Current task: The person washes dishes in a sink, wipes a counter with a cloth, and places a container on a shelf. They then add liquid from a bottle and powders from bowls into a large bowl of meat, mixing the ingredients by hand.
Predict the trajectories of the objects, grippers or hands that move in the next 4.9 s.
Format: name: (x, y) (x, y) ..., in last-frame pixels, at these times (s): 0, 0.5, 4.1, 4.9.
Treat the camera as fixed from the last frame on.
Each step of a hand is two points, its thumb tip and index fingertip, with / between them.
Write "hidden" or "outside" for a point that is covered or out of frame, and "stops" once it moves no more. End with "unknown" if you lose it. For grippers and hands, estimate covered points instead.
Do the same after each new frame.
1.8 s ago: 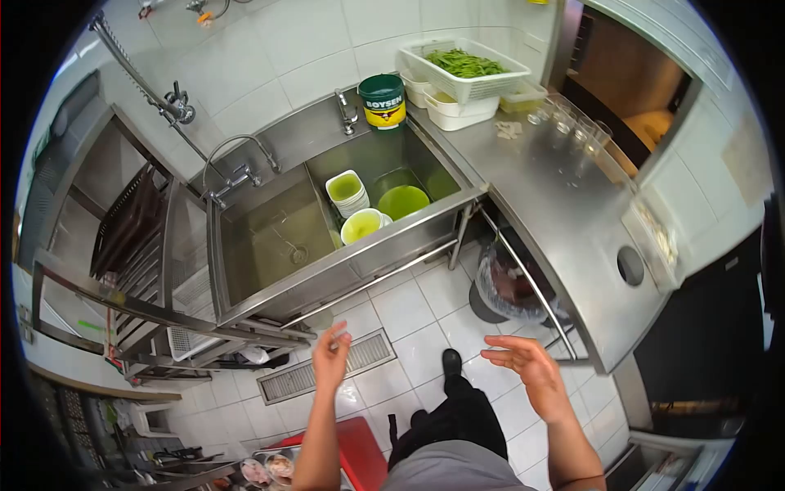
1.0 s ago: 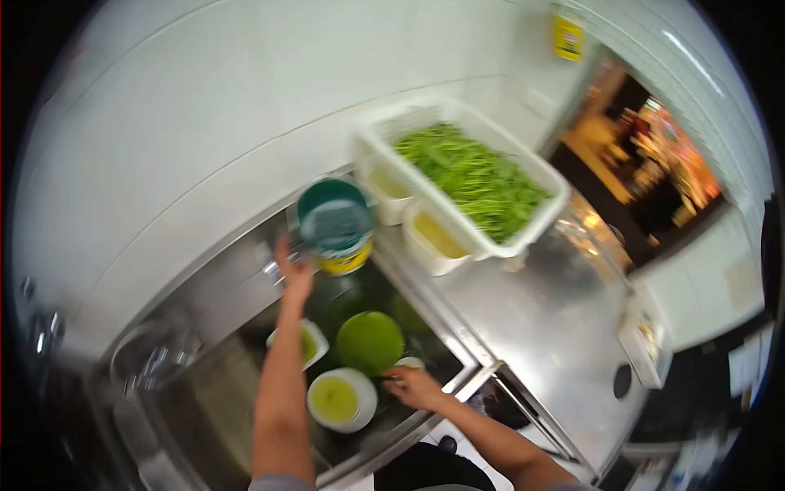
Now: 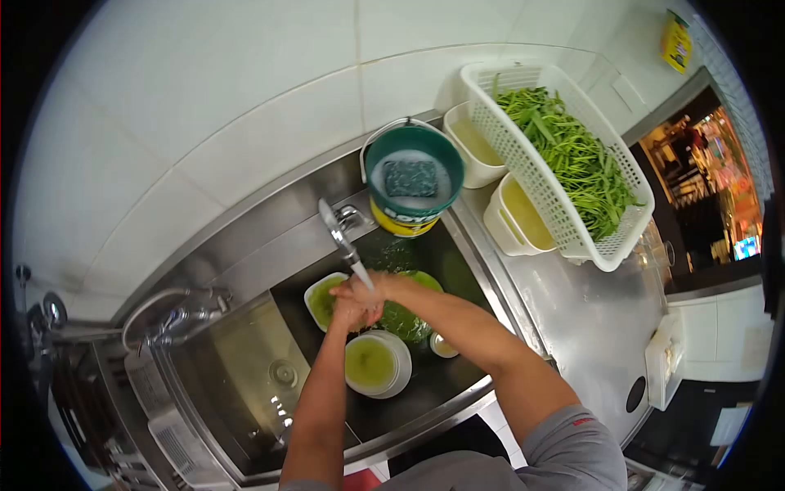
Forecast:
left hand: (368, 292)/(366, 283) (360, 273)/(374, 264) outside outside
right hand: (336, 294)/(347, 303) (357, 271)/(360, 261) outside outside

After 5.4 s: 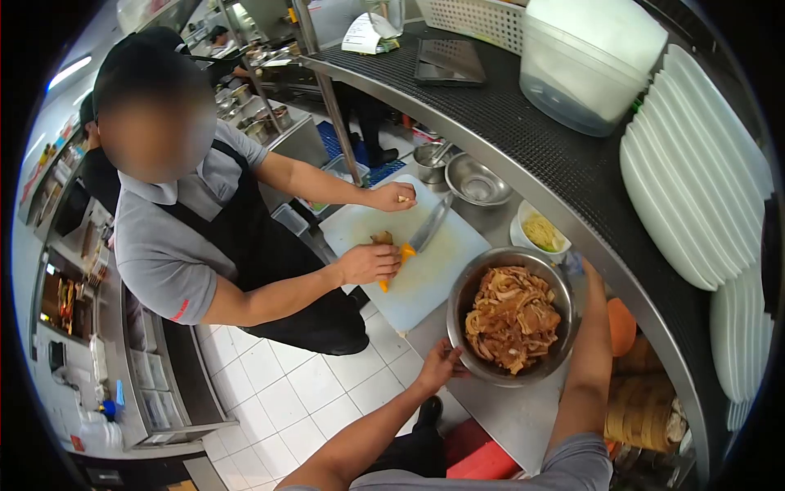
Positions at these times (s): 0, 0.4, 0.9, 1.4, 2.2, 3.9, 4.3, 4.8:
blue cloth: (574, 263) (588, 398) (452, 371) (539, 397) (543, 443) stops
left hand: (462, 346)/(457, 349) (411, 381)/(414, 380) (332, 425)/(334, 422) (351, 427)/(350, 424) (270, 409)/(269, 408) (228, 322)/(230, 322) (225, 359)/(224, 357) (248, 309)/(248, 308)
right hand: (587, 247)/(595, 241) (584, 409)/(606, 401) (437, 361)/(460, 355) (526, 408)/(545, 398) (504, 429)/(524, 420) (348, 379)/(362, 382) (348, 373)/(357, 380) (383, 389)/(383, 393)

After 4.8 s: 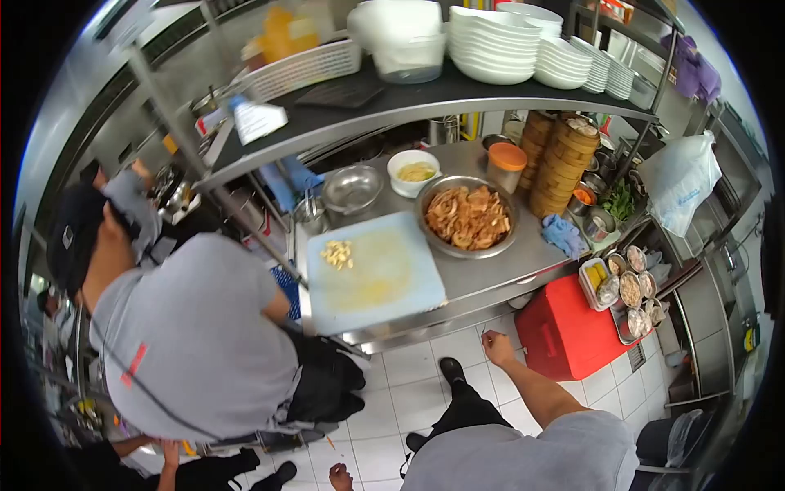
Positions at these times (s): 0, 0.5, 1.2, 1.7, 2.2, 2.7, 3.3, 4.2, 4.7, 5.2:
blue cloth: (563, 234) (563, 234) (553, 237) (530, 241) (530, 241) (530, 241) hidden hidden hidden hidden
plastic container with orange lid: (505, 166) (505, 166) (505, 166) (506, 162) (507, 210) (502, 302) outside hidden hidden hidden
left hand: (342, 463)/(341, 464) (431, 295)/(429, 295) (459, 250)/(454, 255) (459, 317)/(453, 321) unknown
right hand: (484, 336)/(486, 339) (530, 249)/(530, 248) (536, 248)/(536, 233) (525, 167)/(524, 175) unknown

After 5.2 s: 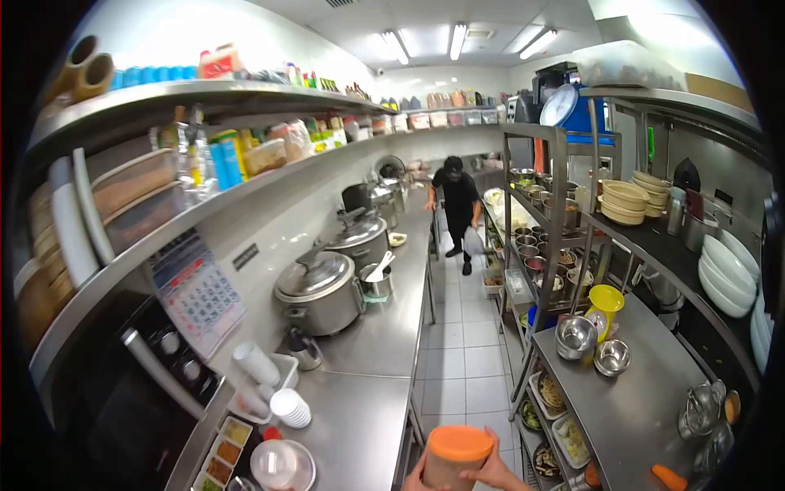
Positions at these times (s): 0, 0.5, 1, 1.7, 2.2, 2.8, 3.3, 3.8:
plastic container with orange lid: (457, 458) (483, 249) (423, 192) (402, 132) (390, 130) (379, 128) hidden hidden
left hand: (449, 486)/(429, 454) (438, 306)/(430, 298) (426, 261)/(422, 258) (412, 211)/(407, 210) unknown
right hand: (457, 478)/(487, 430) (482, 264)/(507, 247) (425, 204)/(431, 190) (397, 132)/(411, 124) unknown

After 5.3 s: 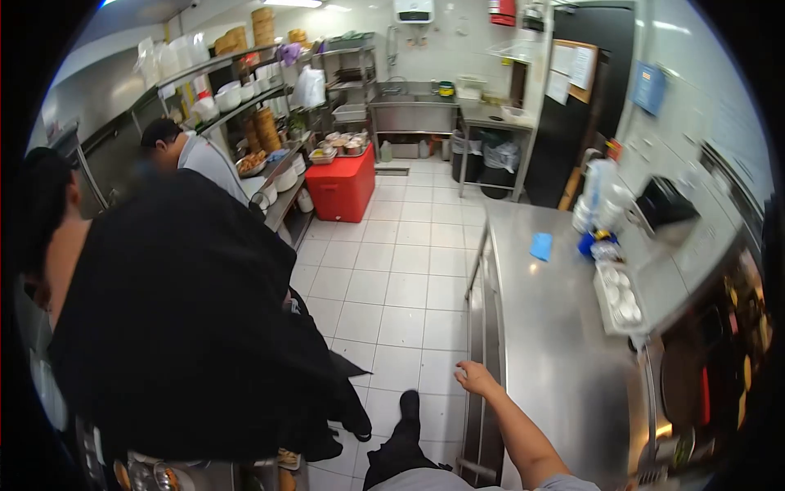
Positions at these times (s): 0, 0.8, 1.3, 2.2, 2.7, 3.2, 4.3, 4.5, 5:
left hand: (354, 474)/(345, 477) (365, 277)/(363, 289) (372, 213)/(365, 224) (372, 117)/(371, 119) (360, 103)/(359, 105) (331, 109)/(329, 111) (259, 115)/(257, 118) (253, 118)/(251, 120) (233, 132)/(231, 134)
right hand: (454, 375)/(459, 367) (435, 224)/(440, 233) (420, 163)/(425, 168) (407, 117)/(409, 119) (375, 117)/(376, 119) (323, 116)/(324, 119) (258, 138)/(259, 140) (250, 141)/(251, 143) (237, 146)/(236, 149)

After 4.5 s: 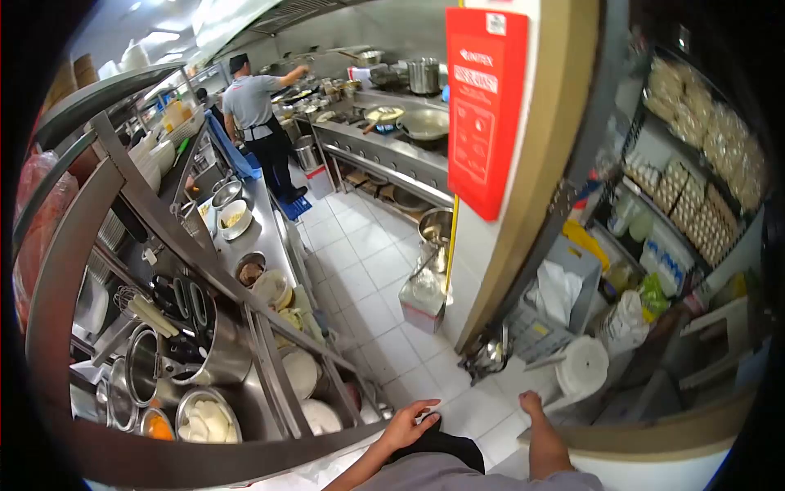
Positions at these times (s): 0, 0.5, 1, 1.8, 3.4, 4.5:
large steel bowl of meat: (194, 255) (194, 255) (194, 255) (194, 255) (262, 145) (344, 112)
left hand: (436, 417)/(437, 401) (411, 297)/(403, 288) (319, 167)/(315, 164) (202, 226)/(197, 229) (254, 153)/(250, 159) (329, 116)/(327, 118)
right hand: (517, 395)/(519, 397) (439, 325)/(441, 323) (394, 256)/(397, 255) (241, 180)/(240, 182) (282, 128)/(281, 129) (365, 107)/(369, 106)

